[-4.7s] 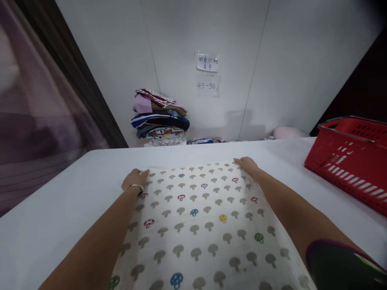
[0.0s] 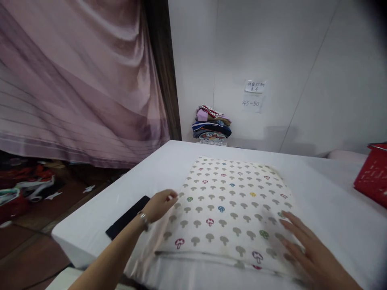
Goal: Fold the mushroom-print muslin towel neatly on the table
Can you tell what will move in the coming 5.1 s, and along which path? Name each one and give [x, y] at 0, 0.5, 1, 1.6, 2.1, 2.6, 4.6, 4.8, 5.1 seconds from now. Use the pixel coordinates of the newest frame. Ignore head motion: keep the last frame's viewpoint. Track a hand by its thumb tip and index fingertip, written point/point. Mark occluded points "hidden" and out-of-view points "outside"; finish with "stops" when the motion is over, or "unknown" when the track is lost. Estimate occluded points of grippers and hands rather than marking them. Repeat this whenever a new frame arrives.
mushroom-print muslin towel: [233, 206] [234, 200] [232, 200] [231, 200] [229, 197] [227, 202] [222, 194] [226, 194] [223, 193]
left hand: [177, 198]/[177, 199] [198, 159]/[195, 158] [197, 155]/[196, 158] [198, 154]/[194, 156] [200, 153]/[195, 154] unknown
right hand: [287, 243]/[281, 224] [246, 243]/[239, 222] unknown

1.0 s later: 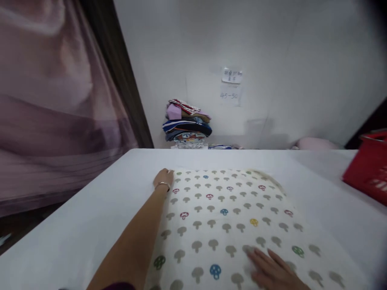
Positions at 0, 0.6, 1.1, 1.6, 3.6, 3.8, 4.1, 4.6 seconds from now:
mushroom-print muslin towel: [227, 227] [224, 224] [222, 222] [220, 227] [214, 227] [220, 231] [215, 227] [214, 226]

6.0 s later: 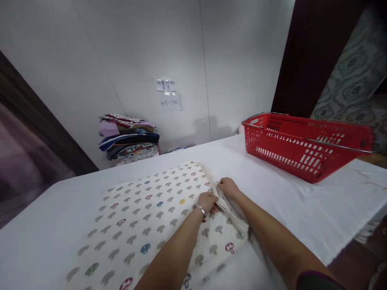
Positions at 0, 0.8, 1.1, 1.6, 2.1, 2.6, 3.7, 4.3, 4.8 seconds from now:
mushroom-print muslin towel: [157, 224] [158, 222] [159, 222] [158, 222] [158, 224] [157, 226] [155, 231] stops
left hand: [217, 199]/[217, 200] [221, 199]/[218, 199] [220, 199]/[218, 200] [219, 199]/[218, 200] [220, 194]/[220, 198] [226, 194]/[223, 197] [242, 239]/[239, 236] [238, 240]/[245, 224] [243, 239]/[249, 226]
right hand: [220, 185]/[219, 187] [213, 178]/[214, 179] [213, 173]/[213, 175] [211, 169]/[210, 170] [222, 188]/[221, 193] [244, 225]/[238, 217] [259, 234]/[252, 231] [254, 234]/[251, 236] [254, 231]/[256, 233]

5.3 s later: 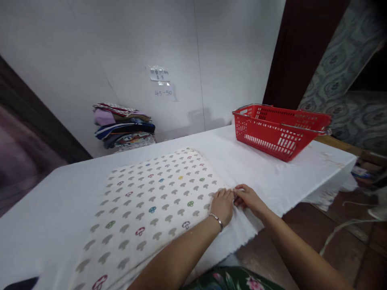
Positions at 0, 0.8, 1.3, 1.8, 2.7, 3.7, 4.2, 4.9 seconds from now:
mushroom-print muslin towel: [158, 198] [163, 199] [161, 201] [162, 201] [163, 202] [166, 202] [163, 196] [165, 196]
left hand: [231, 201]/[234, 193] [107, 287]/[132, 249] outside outside/[84, 289] [142, 275]/[151, 263] unknown

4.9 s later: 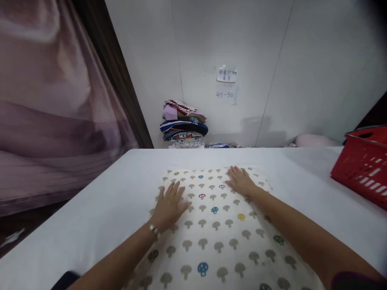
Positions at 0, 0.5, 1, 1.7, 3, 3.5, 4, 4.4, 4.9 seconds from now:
mushroom-print muslin towel: [216, 227] [216, 225] [216, 225] [215, 225] [215, 224] [215, 236] [218, 251] [220, 263] [221, 258]
left hand: [186, 203]/[183, 188] [184, 181]/[176, 173] [182, 179]/[175, 172] [181, 178]/[174, 172] [181, 179]/[175, 172] [170, 210]/[169, 197] outside outside outside
right hand: [227, 181]/[229, 170] [232, 178]/[234, 169] [238, 180]/[239, 172] [219, 182]/[219, 172] [243, 176]/[246, 169] [267, 213]/[267, 198] [332, 275]/[315, 244] outside outside

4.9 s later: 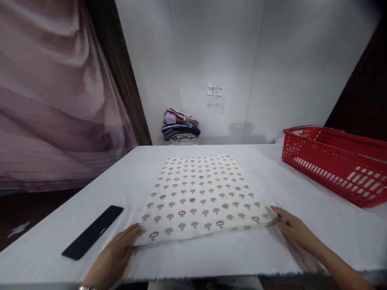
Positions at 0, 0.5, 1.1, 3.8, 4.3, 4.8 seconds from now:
left hand: [129, 244]/[140, 227] [199, 225]/[210, 217] [251, 240]/[252, 222] [160, 177]/[157, 179] [160, 175]/[159, 179] [162, 173]/[158, 176]
right hand: [277, 222]/[271, 208] [264, 207]/[266, 208] [265, 211]/[270, 217] [239, 170]/[241, 166] [230, 176]/[229, 169] [212, 176]/[209, 171]

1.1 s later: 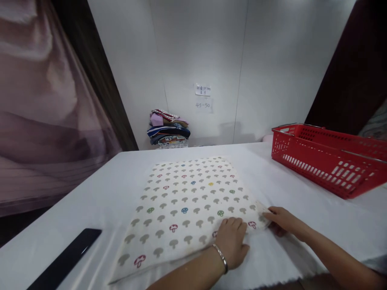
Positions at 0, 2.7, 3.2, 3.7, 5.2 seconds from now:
left hand: [250, 249]/[249, 229] [146, 187]/[144, 189] [147, 185]/[146, 190] [149, 183]/[145, 186] [175, 192]/[171, 184]
right hand: [261, 214]/[266, 220] [232, 172]/[234, 168] [223, 179]/[222, 172] [205, 181]/[201, 176] [189, 193]/[187, 185]

